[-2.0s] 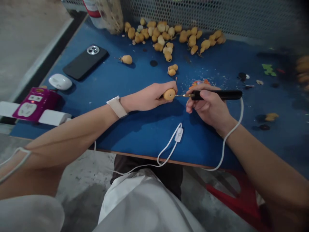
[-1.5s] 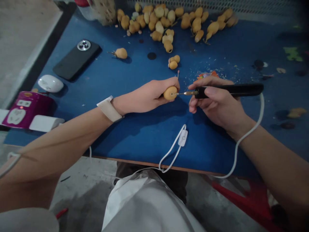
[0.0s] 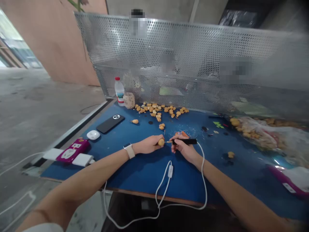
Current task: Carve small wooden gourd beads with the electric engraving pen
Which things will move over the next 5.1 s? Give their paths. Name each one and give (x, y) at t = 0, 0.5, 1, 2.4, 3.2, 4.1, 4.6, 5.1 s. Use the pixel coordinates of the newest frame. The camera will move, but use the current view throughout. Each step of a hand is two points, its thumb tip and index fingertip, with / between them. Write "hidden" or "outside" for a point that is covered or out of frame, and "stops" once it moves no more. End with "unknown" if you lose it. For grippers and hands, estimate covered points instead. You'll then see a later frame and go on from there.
small tan wooden gourd bead: (161, 142) (161, 142) (162, 141) (163, 141) (160, 140) (156, 138) (154, 136) (154, 136)
left hand: (163, 146)/(161, 144) (164, 147)/(161, 144) (165, 147)/(162, 143) (166, 146)/(164, 143) (164, 140)/(162, 143) (164, 136)/(166, 138) (169, 177)/(168, 183) (169, 178)/(164, 179)
right hand: (173, 139)/(171, 141) (173, 139)/(171, 141) (175, 139)/(173, 141) (176, 137)/(175, 139) (179, 132)/(176, 136) (176, 134)/(177, 135) stops

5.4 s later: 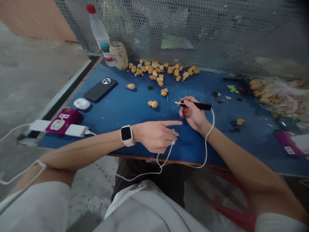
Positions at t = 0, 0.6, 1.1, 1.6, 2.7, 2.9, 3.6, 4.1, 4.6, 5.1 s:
black electric engraving pen with white cord: (195, 105) (188, 111) (183, 111) (182, 115) (181, 117) (179, 116) (178, 118) (179, 118) (181, 115) (180, 116)
left hand: (167, 147)/(165, 148) (170, 109)/(168, 111) (170, 108)/(167, 109) (172, 112)/(167, 113) (172, 108)/(166, 114) (171, 108)/(165, 114) (169, 106)/(165, 113) (169, 106)/(165, 112) (170, 108)/(163, 117) (169, 108)/(165, 115)
right hand: (181, 100)/(183, 101) (175, 112)/(174, 108) (177, 110)/(178, 102) (174, 113)/(173, 114) (171, 115)/(171, 116) (171, 114)/(171, 115) (169, 117)/(169, 118) (168, 118)/(169, 118) (171, 114)/(172, 114) (171, 114)/(171, 114)

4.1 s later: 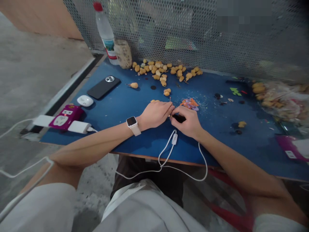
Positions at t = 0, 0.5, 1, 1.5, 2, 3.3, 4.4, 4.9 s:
black electric engraving pen with white cord: (181, 119) (184, 116) (183, 116) (183, 115) (187, 113) (181, 118) (186, 114) (186, 111)
left hand: (172, 106)/(167, 112) (173, 108)/(166, 116) (172, 107)/(168, 115) (173, 108)/(169, 115) (170, 109)/(161, 117) (167, 115)/(162, 117) (176, 105)/(170, 116) (175, 107)/(172, 117)
right hand: (171, 117)/(171, 118) (174, 114)/(175, 114) (174, 114)/(173, 114) (174, 113)/(173, 114) (177, 111)/(177, 112) (170, 114)/(170, 117) (172, 112)/(183, 106) (181, 107)/(189, 100)

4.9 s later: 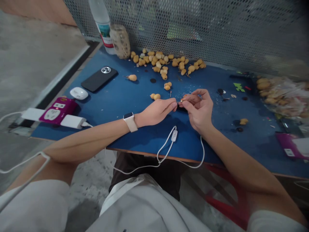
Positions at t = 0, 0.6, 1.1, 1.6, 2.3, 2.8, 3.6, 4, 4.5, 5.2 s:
black electric engraving pen with white cord: (187, 106) (187, 110) (190, 107) (191, 107) (191, 108) (188, 111) (184, 113) (184, 112) (186, 109) (186, 112)
left hand: (176, 102)/(172, 113) (177, 106)/(169, 113) (168, 100)/(165, 105) (169, 103)/(166, 108) (170, 105)/(165, 110) (170, 109)/(165, 112) (172, 111)/(169, 113) (168, 110)/(172, 110) (173, 108)/(178, 105) (172, 107)/(170, 110)
right hand: (182, 102)/(190, 95) (173, 108)/(182, 101) (180, 109)/(179, 104) (182, 109)/(180, 104) (182, 110)/(180, 105) (179, 112)/(177, 107) (177, 111)/(175, 111) (176, 112)/(175, 112) (174, 111)/(177, 110) (177, 111)/(177, 112)

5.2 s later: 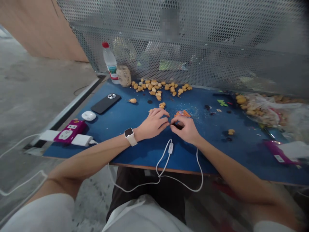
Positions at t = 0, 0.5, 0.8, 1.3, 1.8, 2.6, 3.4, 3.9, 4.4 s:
black electric engraving pen with white cord: (180, 126) (179, 125) (178, 126) (178, 127) (181, 120) (203, 90) (188, 90) (211, 88) (202, 86)
small tan wooden gourd bead: (151, 111) (151, 111) (151, 111) (151, 111) (156, 113) (196, 90) (207, 90) hidden hidden
left hand: (167, 123)/(166, 125) (168, 125)/(169, 122) (168, 124)/(167, 125) (169, 126)/(166, 128) (153, 114)/(155, 111) (160, 121)/(167, 116) (166, 126)/(166, 130) stops
right hand: (171, 126)/(172, 126) (171, 126)/(172, 126) (171, 127)/(172, 127) (169, 128)/(171, 128) (171, 122)/(174, 120) (193, 92)/(198, 90) (185, 92)/(183, 89) (205, 90)/(210, 87) (196, 87)/(196, 86)

